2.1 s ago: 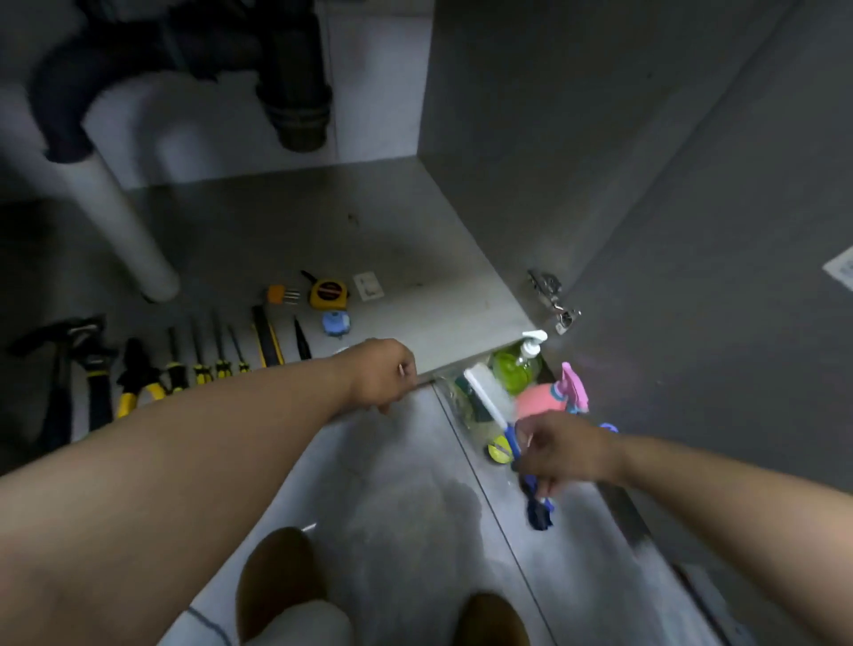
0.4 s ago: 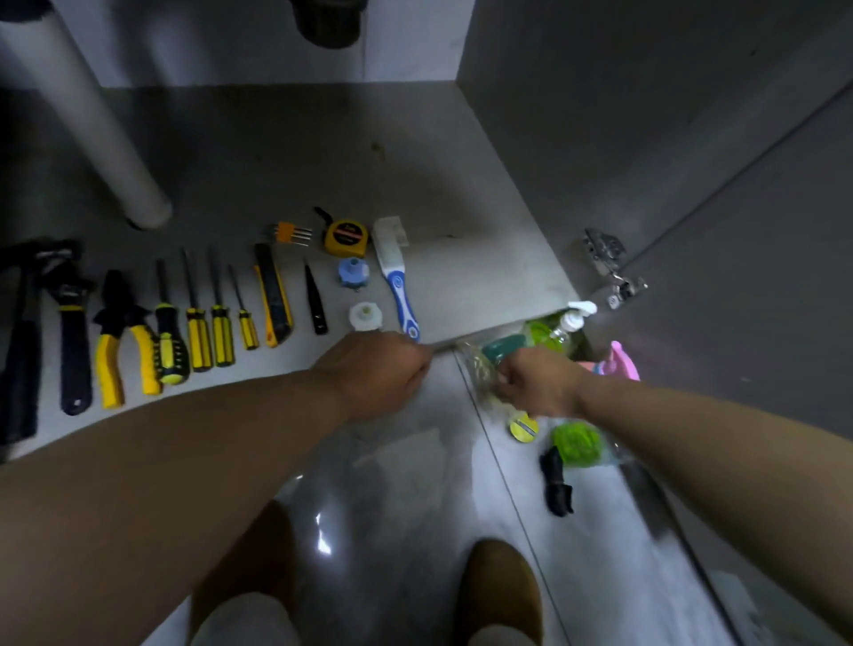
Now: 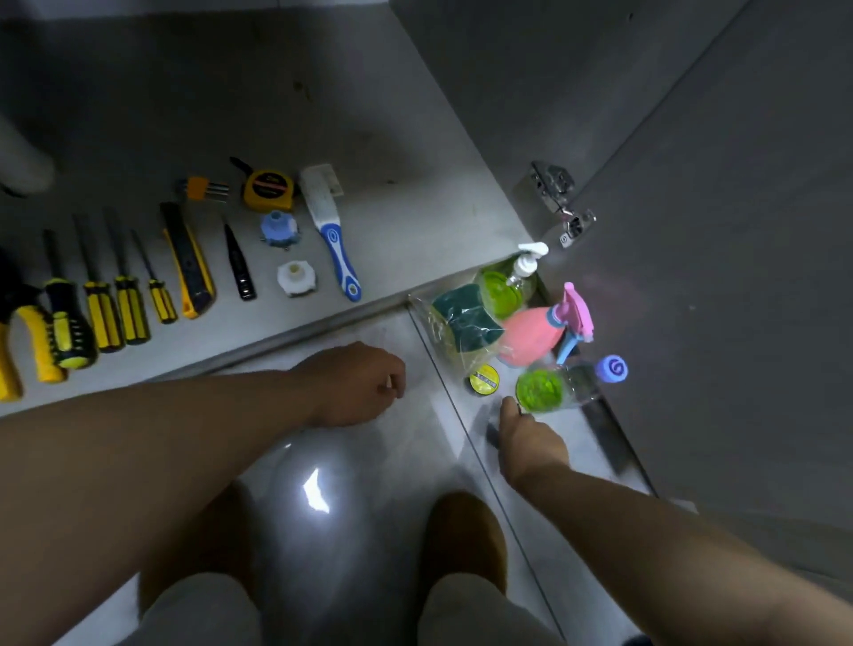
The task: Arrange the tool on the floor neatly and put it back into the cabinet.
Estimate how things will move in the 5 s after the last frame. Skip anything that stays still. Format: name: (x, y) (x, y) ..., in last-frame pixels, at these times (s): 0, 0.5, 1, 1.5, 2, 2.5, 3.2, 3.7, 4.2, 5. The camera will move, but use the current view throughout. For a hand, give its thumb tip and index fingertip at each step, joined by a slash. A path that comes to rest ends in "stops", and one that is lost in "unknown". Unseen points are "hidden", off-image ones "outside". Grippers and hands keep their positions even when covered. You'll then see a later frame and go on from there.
black bundled cord: (475, 428) (409, 419) (370, 421) (353, 401) (276, 255) (271, 228) (333, 244) (332, 230) stops
yellow-labelled tape roll: (482, 380) (482, 380) (478, 392) (435, 306) (360, 200) (352, 199) stops
clear bottle with purple cap: (566, 384) (566, 384) (566, 384) (566, 384) (566, 384) (566, 384) (566, 384) (566, 384) (563, 391) (460, 246)
pink spray bottle: (538, 332) (538, 332) (538, 332) (538, 332) (538, 332) (538, 332) (538, 332) (538, 332) (538, 332) (570, 348)
left hand: (387, 390)/(399, 398) (421, 409)/(421, 399) (383, 404)/(379, 405) (377, 388)/(370, 368) (291, 254)/(296, 241) (306, 225)/(298, 219) (278, 235)/(281, 229) (331, 256)/(348, 258) (451, 346)/(463, 334) (518, 297)/(475, 227)
right hand: (504, 437)/(508, 404) (419, 428)/(417, 408) (471, 412)/(480, 376) (430, 325)/(430, 285) (353, 219)/(355, 186) (342, 231)/(327, 230) (371, 255)/(381, 257) (466, 249)/(469, 258) (598, 386)/(602, 369) (604, 300)/(611, 318)

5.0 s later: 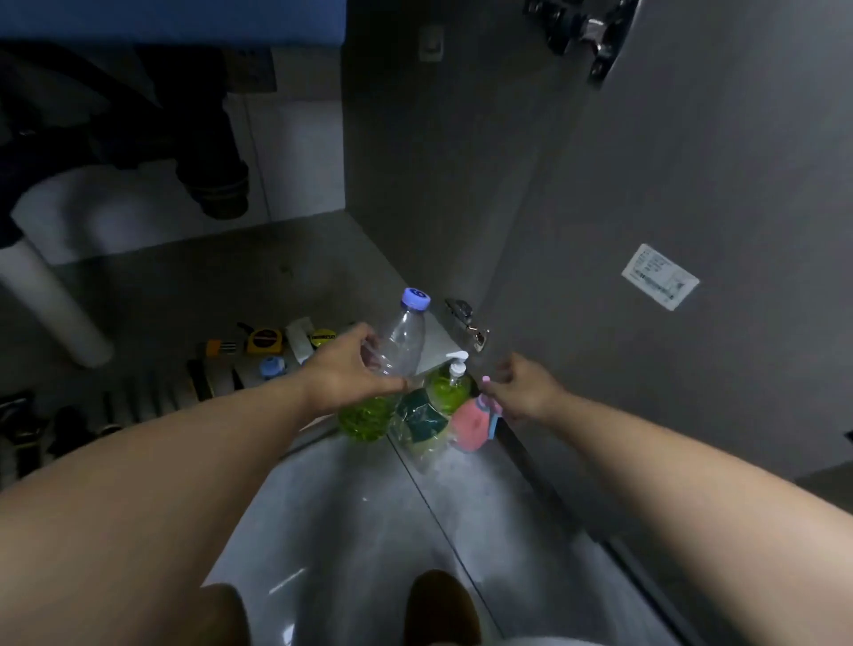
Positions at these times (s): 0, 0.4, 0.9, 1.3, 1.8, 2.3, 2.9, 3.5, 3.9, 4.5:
clear bottle with purple cap: (388, 362) (352, 347) (314, 301) (309, 314) (328, 316) (350, 300) (364, 289) stops
pink spray bottle: (473, 420) (466, 415) (413, 300) (400, 284) (399, 282) (410, 269) stops
green soap pump bottle: (449, 386) (449, 386) (449, 386) (449, 386) (449, 386) (449, 386) (449, 386) (440, 383) (431, 385) (403, 323)
left hand: (411, 387)/(387, 351) (374, 359)/(349, 335) (334, 299)/(301, 292) (328, 317)/(301, 303) (346, 323)/(319, 303) (327, 326)/(307, 303) (307, 351)/(313, 347) (352, 371)/(364, 369) (344, 381)/(356, 380) (330, 392)/(345, 391)
right hand: (484, 383)/(495, 395) (478, 385)/(498, 398) (430, 251)/(441, 263) (394, 243)/(410, 247) (395, 259)/(405, 229) (330, 301)/(343, 287) (361, 298)/(390, 285) (461, 367)/(455, 361) (450, 341)/(456, 342) (438, 287)/(428, 280)

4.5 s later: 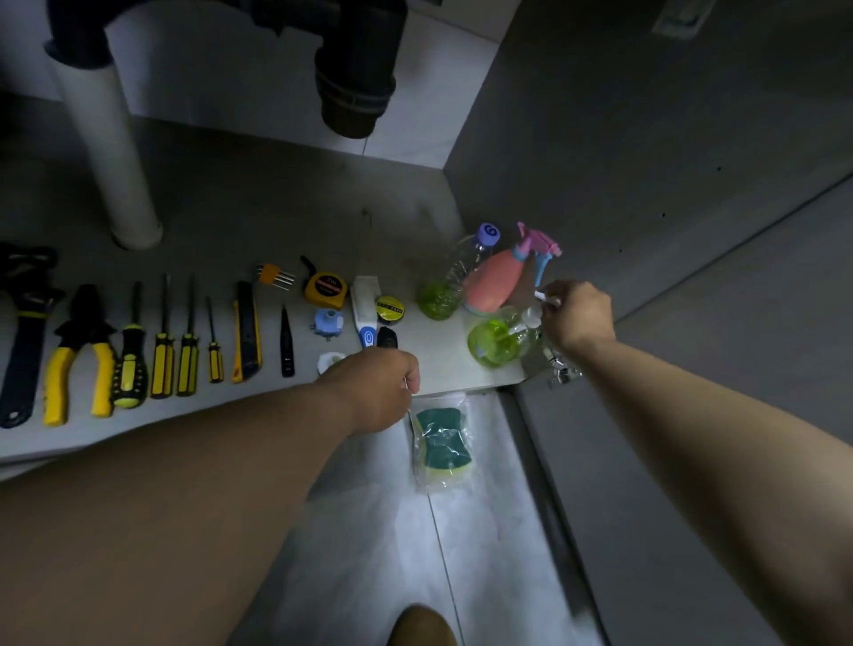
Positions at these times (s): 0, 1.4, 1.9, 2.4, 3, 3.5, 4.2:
bagged sponges: (443, 441) (434, 437) (459, 466) (570, 353) (669, 421) (561, 367) (510, 372)
left hand: (402, 386)/(417, 391) (434, 430)/(422, 419) (467, 467)/(462, 466) (625, 318)/(541, 305) (827, 312)/(582, 300) (612, 258)/(509, 261) (535, 351)/(514, 351)
right hand: (552, 307)/(540, 294) (441, 426)/(436, 436) (466, 455)/(445, 458) (608, 353)/(569, 325) (780, 391)/(676, 349) (677, 308)/(572, 292) (526, 382)/(483, 349)

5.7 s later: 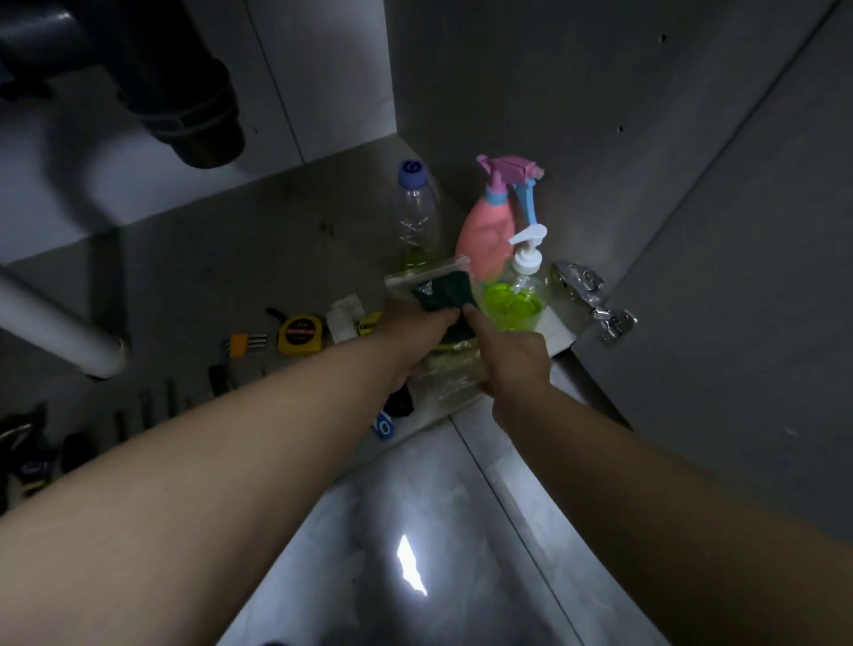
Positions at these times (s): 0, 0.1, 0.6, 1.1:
bagged sponges: (441, 320) (444, 322) (452, 303) (453, 315)
left hand: (456, 306)/(447, 308) (457, 307)/(449, 310) (462, 285)/(424, 291) (442, 307)/(424, 306)
right hand: (462, 298)/(492, 333) (471, 301)/(495, 337) (468, 300)/(474, 320) (516, 314)/(526, 349)

